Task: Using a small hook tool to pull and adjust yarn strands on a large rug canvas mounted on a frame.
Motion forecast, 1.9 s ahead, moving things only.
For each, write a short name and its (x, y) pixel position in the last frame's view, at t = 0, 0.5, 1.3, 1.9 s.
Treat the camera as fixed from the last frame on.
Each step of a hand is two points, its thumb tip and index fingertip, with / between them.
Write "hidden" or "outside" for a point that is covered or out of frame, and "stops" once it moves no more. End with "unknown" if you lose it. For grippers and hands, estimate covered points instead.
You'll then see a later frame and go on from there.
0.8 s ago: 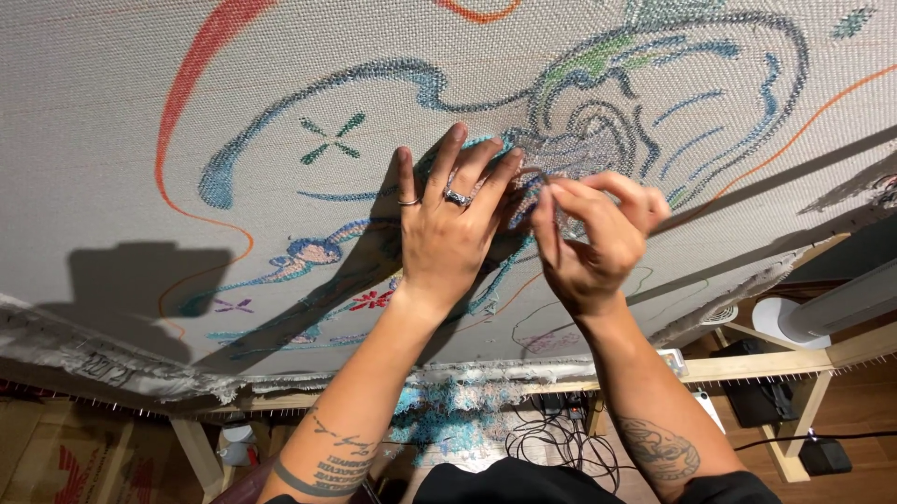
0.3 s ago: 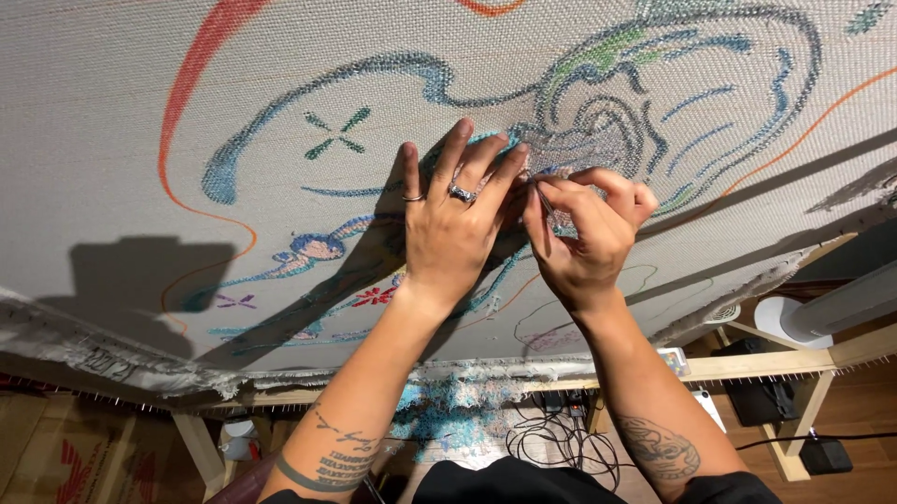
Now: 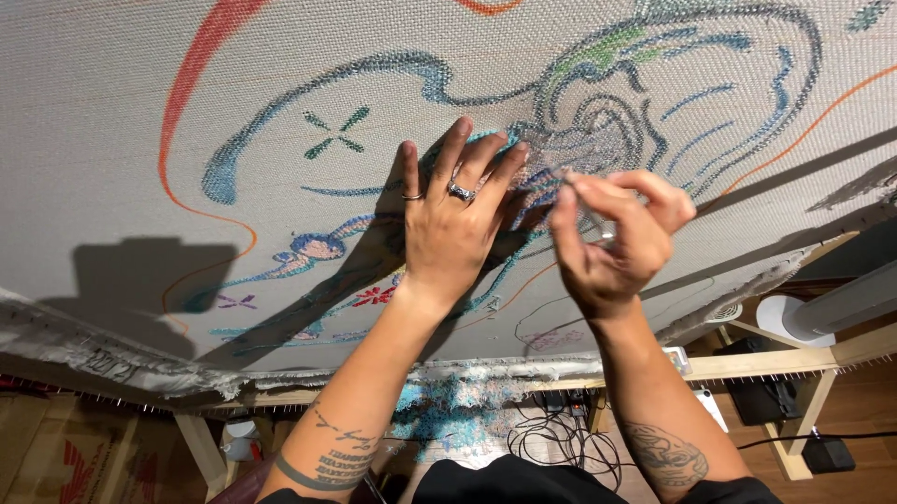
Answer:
small metal hook tool: (589, 216) (585, 217) (567, 226) (590, 236)
right hand: (563, 186)/(570, 184) (559, 184)/(564, 188) (536, 196)/(546, 201) (558, 213)/(572, 219)

